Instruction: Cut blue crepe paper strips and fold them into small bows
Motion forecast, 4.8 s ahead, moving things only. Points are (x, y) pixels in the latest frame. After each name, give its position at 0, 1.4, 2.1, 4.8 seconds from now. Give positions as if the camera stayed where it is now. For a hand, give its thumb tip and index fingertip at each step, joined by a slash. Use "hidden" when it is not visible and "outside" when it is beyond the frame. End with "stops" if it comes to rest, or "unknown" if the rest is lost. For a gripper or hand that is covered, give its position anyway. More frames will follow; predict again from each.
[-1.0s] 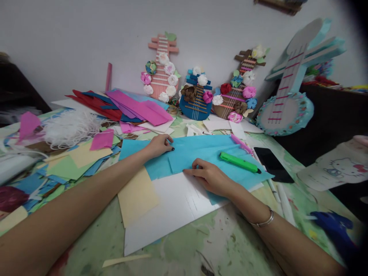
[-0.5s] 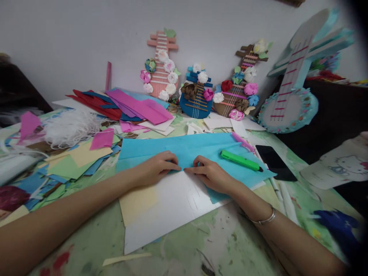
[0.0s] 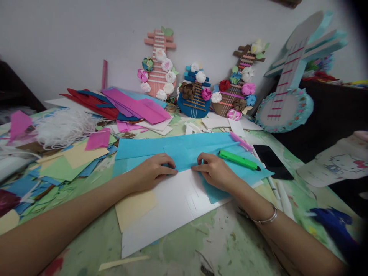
green utility knife: (239, 160) (239, 160) (239, 160) (230, 156)
left hand: (170, 172)/(178, 176) (167, 177)/(172, 180) (165, 175)/(170, 178) (179, 220)/(203, 199)
right hand: (201, 166)/(191, 172) (219, 154)/(209, 154) (319, 216)/(305, 211) (227, 164)/(228, 153)

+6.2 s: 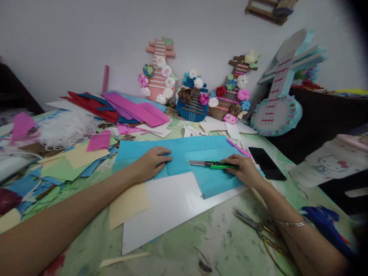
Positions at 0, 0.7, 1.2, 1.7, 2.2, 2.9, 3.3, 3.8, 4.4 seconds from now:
green utility knife: (219, 165) (215, 165) (215, 165) (214, 164) (209, 166) (208, 167) (209, 168) stops
left hand: (165, 161)/(173, 161) (175, 149)/(174, 145) (170, 160)/(165, 155) (181, 143)/(175, 144) (180, 143)/(174, 144) (177, 150)/(175, 150) stops
right hand: (227, 169)/(220, 162) (225, 166)/(217, 160) (224, 167)/(217, 160) (222, 166)/(215, 159) (218, 167)/(210, 161) (220, 166)/(209, 161) (221, 167)/(210, 162) (227, 170)/(215, 164) (224, 171)/(214, 164)

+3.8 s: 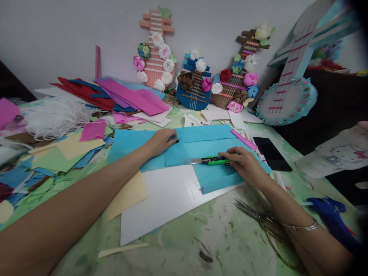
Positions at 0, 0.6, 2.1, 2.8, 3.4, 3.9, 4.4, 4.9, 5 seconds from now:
green utility knife: (216, 160) (213, 161) (211, 162) (209, 163) (208, 164) (209, 163) (212, 164) (207, 162) (205, 162)
right hand: (230, 161)/(218, 155) (227, 162)/(216, 155) (225, 165)/(214, 158) (224, 165)/(212, 157) (223, 166)/(211, 158) (224, 165)/(213, 158) (226, 166)/(215, 158) (219, 164)/(209, 157) (219, 164)/(208, 157)

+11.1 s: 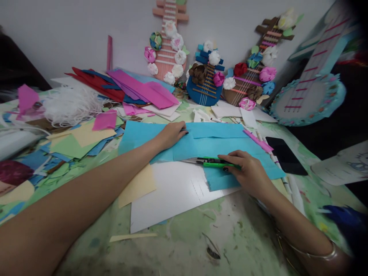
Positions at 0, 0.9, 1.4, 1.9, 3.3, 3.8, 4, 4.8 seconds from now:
green utility knife: (213, 163) (214, 163) (213, 164) (215, 164) (244, 148) (240, 149) (241, 148) (246, 151)
small blue crepe paper piece: (184, 148) (184, 148) (184, 148) (184, 149) (184, 145) (184, 142) (183, 134) (169, 127)
left hand: (187, 132)/(185, 132) (186, 132)/(185, 133) (186, 132)/(185, 133) (186, 132)/(185, 133) (183, 129)/(181, 130) (181, 124)/(180, 126) (176, 119)/(180, 119) (158, 125)/(152, 121)
right hand: (230, 166)/(218, 157) (229, 166)/(217, 158) (229, 167)/(218, 158) (231, 167)/(220, 158) (257, 154)/(252, 146) (254, 155)/(249, 148) (249, 154)/(245, 148) (233, 190)/(229, 192)

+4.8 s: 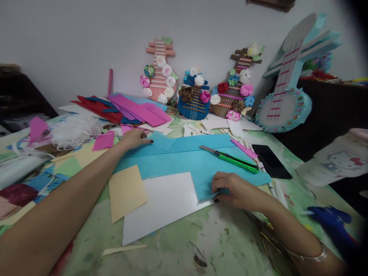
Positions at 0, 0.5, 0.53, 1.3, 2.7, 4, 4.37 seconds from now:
small blue crepe paper piece: (162, 142) (159, 138) (159, 138) (155, 142) stops
pale yellow paper square: (127, 192) (127, 192) (127, 192) (117, 190) (171, 214) (168, 220) (176, 207)
left hand: (152, 141)/(147, 138) (145, 135)/(144, 132) (145, 134)/(144, 131) (129, 205)/(123, 173) (170, 268)/(187, 197) outside/(188, 212) (172, 222)/(188, 210)
right hand: (220, 197)/(215, 200) (212, 194)/(209, 199) (211, 194)/(208, 200) (211, 205)/(203, 202) (200, 183)/(199, 161) (195, 153)/(194, 145) (192, 137)/(193, 133)

